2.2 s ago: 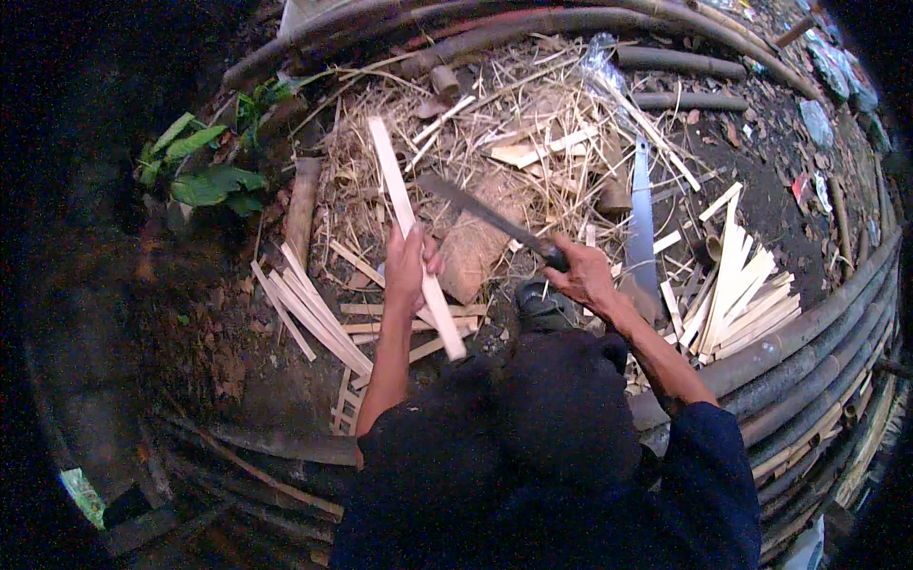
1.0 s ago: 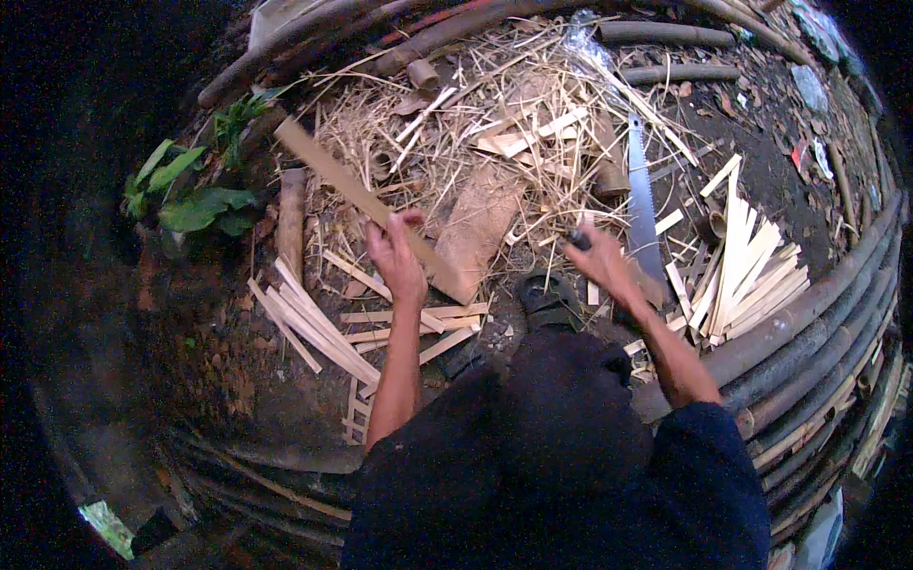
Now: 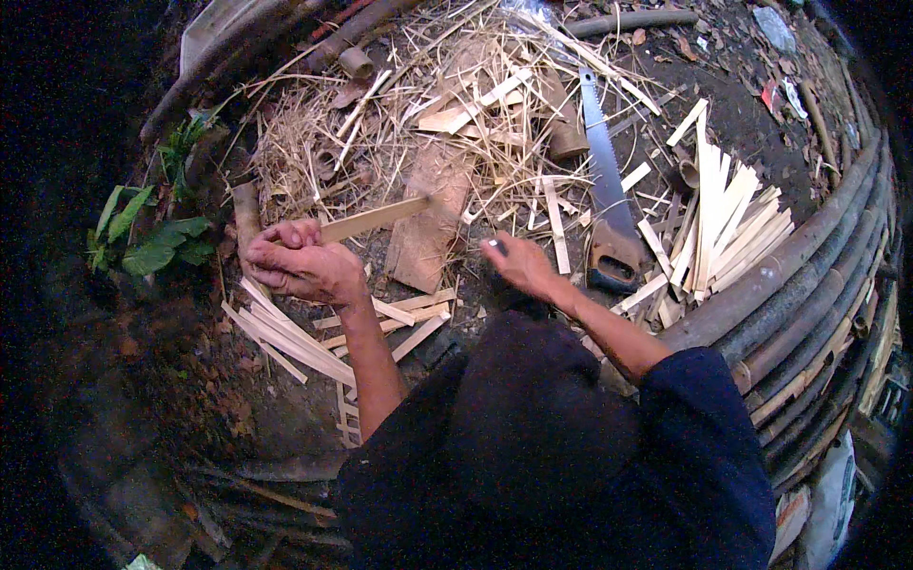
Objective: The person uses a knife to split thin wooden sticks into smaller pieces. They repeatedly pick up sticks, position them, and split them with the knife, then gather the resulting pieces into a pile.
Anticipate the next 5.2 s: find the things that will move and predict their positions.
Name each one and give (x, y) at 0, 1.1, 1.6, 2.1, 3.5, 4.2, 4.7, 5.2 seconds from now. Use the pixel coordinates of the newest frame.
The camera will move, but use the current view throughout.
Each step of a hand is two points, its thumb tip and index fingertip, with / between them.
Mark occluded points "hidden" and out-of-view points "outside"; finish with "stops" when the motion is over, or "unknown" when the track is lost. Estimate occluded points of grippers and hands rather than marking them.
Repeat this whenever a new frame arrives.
large knife with black handle: (459, 219) (396, 234) (396, 248) (467, 195) (475, 224) (487, 224) (490, 212) (509, 223)
flat bamboo strip: (345, 228) (367, 267) (351, 288) (377, 267) (703, 192) hidden hidden hidden
flat bamboo strip: hidden hidden hidden hidden hidden (290, 347) (308, 258) (339, 235)
left hand: (243, 248)/(276, 239) (372, 254)/(377, 258) (350, 304)/(371, 300) (384, 289)/(386, 279) (333, 341)/(315, 335) (299, 349)/(292, 345) (322, 243)/(323, 233) (294, 230)/(296, 224)
right hand: (486, 244)/(497, 244) (464, 237)/(467, 216) (473, 246)/(468, 227) (473, 208)/(483, 178) (700, 223)/(715, 209) (559, 241)/(555, 214) (551, 282)/(560, 251) (538, 279)/(543, 251)

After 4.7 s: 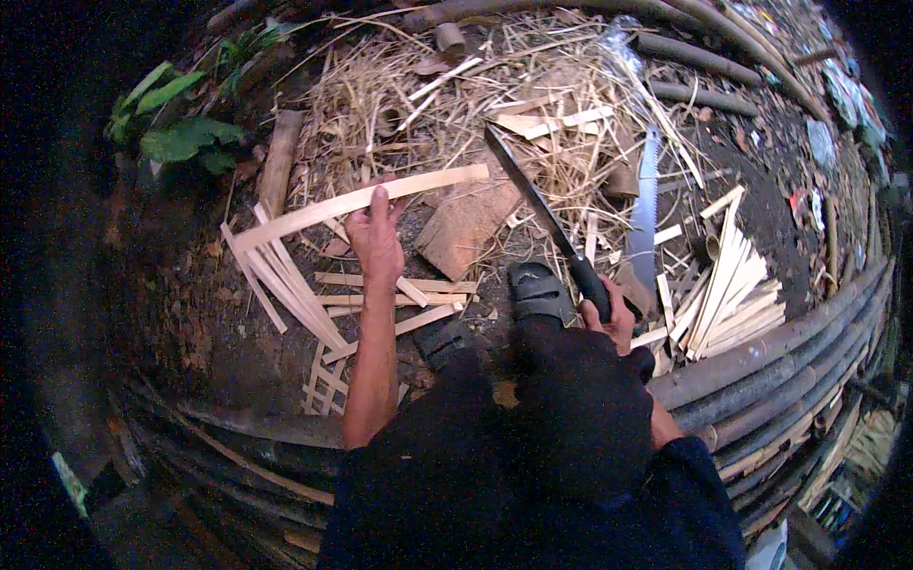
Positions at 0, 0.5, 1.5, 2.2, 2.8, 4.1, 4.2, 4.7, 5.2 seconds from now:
large knife with black handle: (549, 221) (559, 237) (525, 231) (522, 194) (537, 163) (528, 198) (544, 215) stops
flat bamboo strip: (357, 199) (406, 187) (446, 189) (396, 170) (413, 274) (331, 242) (345, 204) (415, 242) (714, 268)
left hand: (378, 190)/(381, 181) (366, 163)/(365, 160) (339, 183)/(379, 205) (412, 174)/(404, 164) (403, 302)/(413, 309) (347, 244)/(365, 223) (356, 201)/(378, 173) (307, 183)/(351, 175) (370, 251)/(357, 234)
right hand: (582, 303)/(597, 277) (569, 297)/(580, 273) (536, 256)/(542, 256) (546, 249)/(560, 233) (547, 190)/(556, 165) (536, 233)/(555, 214) (495, 232)/(501, 207) (494, 287)/(502, 301) (699, 303)/(706, 301)

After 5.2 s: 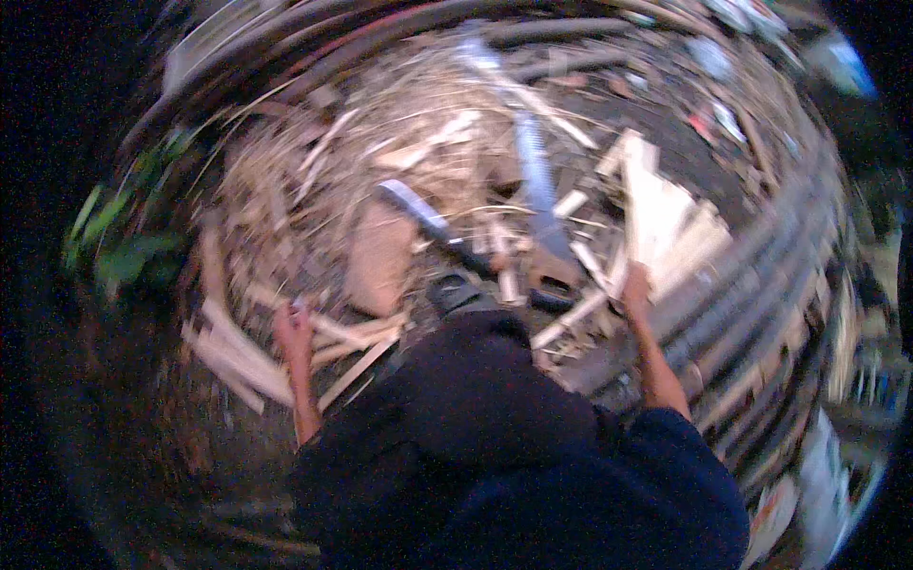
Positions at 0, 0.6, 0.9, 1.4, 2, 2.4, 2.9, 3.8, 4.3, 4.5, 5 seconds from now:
large knife with black handle: (439, 229) (420, 227) (419, 232) (434, 229) (438, 254) (350, 264) (353, 273) (407, 241) (349, 252) (421, 233) (420, 239)
flat bamboo strip: hidden (249, 370) (255, 369) (233, 284) (312, 234) (342, 243) (337, 247) (326, 234) (331, 233) (329, 227) (311, 222)
left hand: (306, 310)/(291, 298) (291, 381)/(269, 382) (284, 384)/(269, 382) (253, 257)/(238, 255) (265, 229)/(263, 221) (251, 265)/(288, 269) (252, 265)/(287, 265) (249, 246)/(267, 226) (246, 243)/(282, 238) (245, 241)/(277, 232) (317, 206)/(314, 203)
right hand: (631, 260)/(639, 254) (493, 253)/(499, 231) (479, 261)/(480, 244) (478, 286)/(482, 264) (467, 299)/(477, 287) (400, 302)/(404, 291) (410, 309)/(412, 300) (445, 273)/(456, 270) (400, 287)/(407, 284) (446, 263)/(454, 267) (451, 277)/(462, 279)

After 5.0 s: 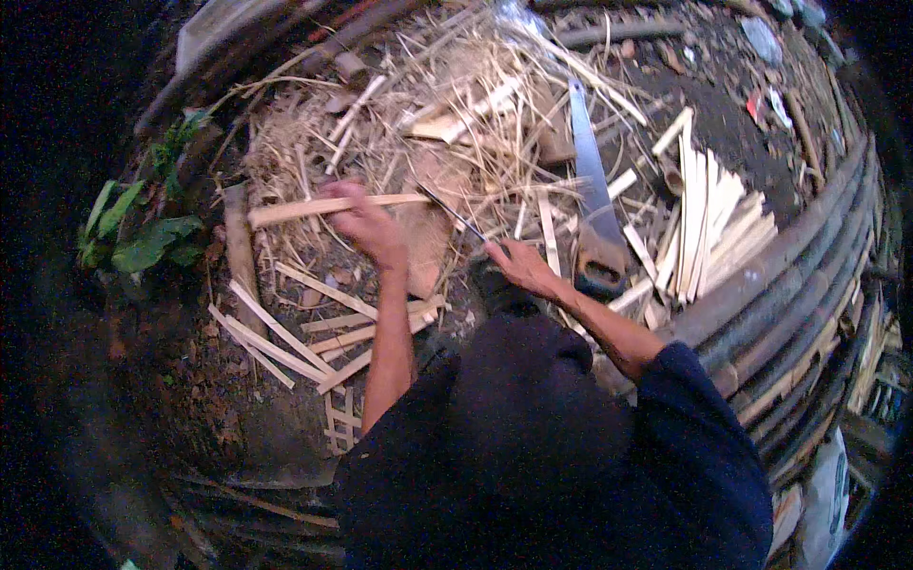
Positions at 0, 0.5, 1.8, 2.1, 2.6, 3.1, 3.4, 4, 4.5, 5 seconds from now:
large knife with black handle: (461, 219) (370, 241) (384, 264) (524, 138) (408, 204) (451, 225) (644, 198) (614, 205) (591, 210) (533, 224)
flat bamboo strip: (340, 205) (358, 273) (366, 289) (331, 283) (326, 258) (382, 257) hidden hidden hidden hidden
flat bamboo strip: (280, 329) (280, 329) (280, 329) (280, 329) (280, 329) (280, 329) (280, 329) (280, 329) (268, 323) (273, 266)
left hand: (346, 188)/(342, 183) (366, 292)/(377, 288) (374, 315)/(368, 323) (356, 347)/(356, 351) (221, 248)/(241, 220) (239, 201)/(277, 177) (335, 260)/(320, 258) (335, 288)/(301, 289) (297, 338)/(277, 337) (269, 249)/(262, 238)
right hand: (493, 258)/(504, 258) (455, 241)/(446, 211) (469, 241)/(462, 217) (522, 153)/(533, 145) (453, 273)/(470, 248) (476, 289)/(491, 267) (654, 251)/(653, 251) (640, 234)/(650, 233) (617, 281)/(620, 266) (560, 275)/(572, 264)

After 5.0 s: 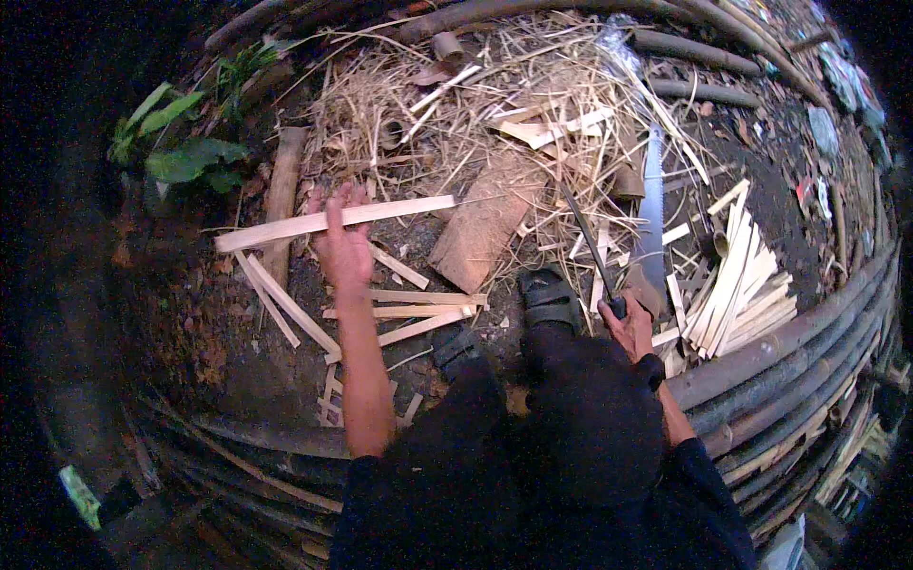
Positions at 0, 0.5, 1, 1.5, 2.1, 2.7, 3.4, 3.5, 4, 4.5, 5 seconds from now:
large knife with black handle: (591, 249) (546, 266) (541, 232) (522, 241) (498, 221) (533, 186) (443, 273) (449, 263) (604, 147) (553, 181) (555, 220)
flat bamboo strip: (335, 218) (503, 199) (596, 202) (579, 215) (581, 193) (428, 241) (419, 318) (428, 320) (418, 361) (405, 276) (680, 225)
left hand: (330, 201)/(323, 188) (324, 216)/(355, 203) (376, 196)/(406, 212) (360, 204)/(394, 205) (360, 187)/(404, 192) (411, 202)/(416, 202) (432, 290)/(438, 304) (434, 291)/(443, 299) (420, 335)/(429, 342) (396, 302)/(405, 311) (518, 258)/(514, 228)
right hand: (604, 304)/(617, 297) (561, 294)/(567, 285) (562, 262)/(570, 265) (551, 271)/(554, 269) (526, 258)/(529, 261) (570, 252)/(584, 234) (528, 282)/(530, 259) (534, 265)/(531, 242) (598, 166)/(605, 159) (575, 222)/(590, 209) (638, 267)/(643, 262)

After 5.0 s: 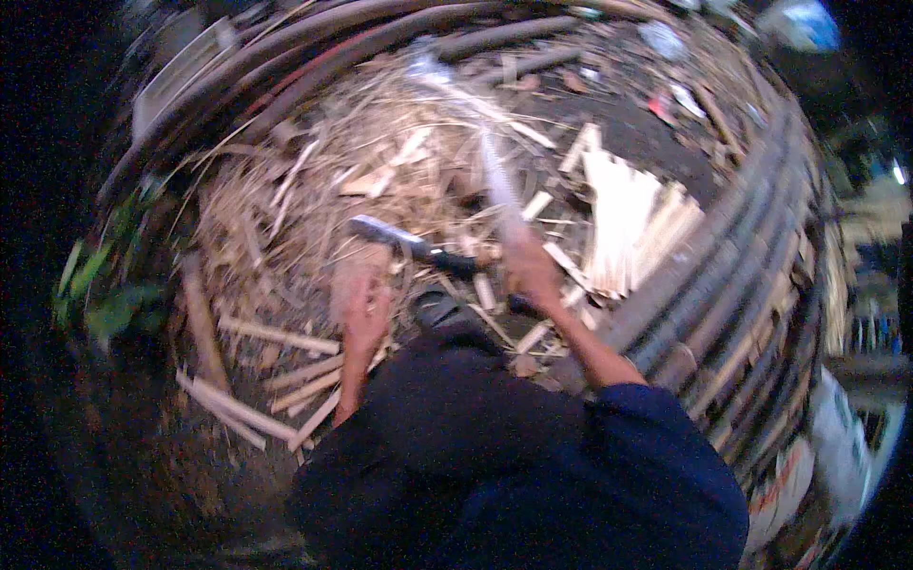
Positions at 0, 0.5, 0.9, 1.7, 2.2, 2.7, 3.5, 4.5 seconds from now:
large knife with black handle: (421, 249) (421, 249) (416, 240) (439, 274) (342, 300) (342, 302) (358, 276) (317, 284)
flat bamboo strip: (242, 410) (232, 401) (212, 439) (276, 290) (308, 276) (305, 278) (293, 272) (301, 319)
left hand: (387, 291)/(376, 268) (262, 402)/(244, 411) (226, 429)/(215, 430) (202, 323)/(220, 312) (229, 317)/(263, 316) (231, 311)/(266, 307) (214, 298)/(243, 292) (329, 334)/(323, 331)
right hand: (506, 253)/(510, 247) (505, 238)/(505, 220) (467, 257)/(462, 235) (463, 303)/(465, 288) (394, 321)/(402, 314) (399, 326)/(404, 319) (399, 303)/(405, 299) (389, 278)/(387, 253)

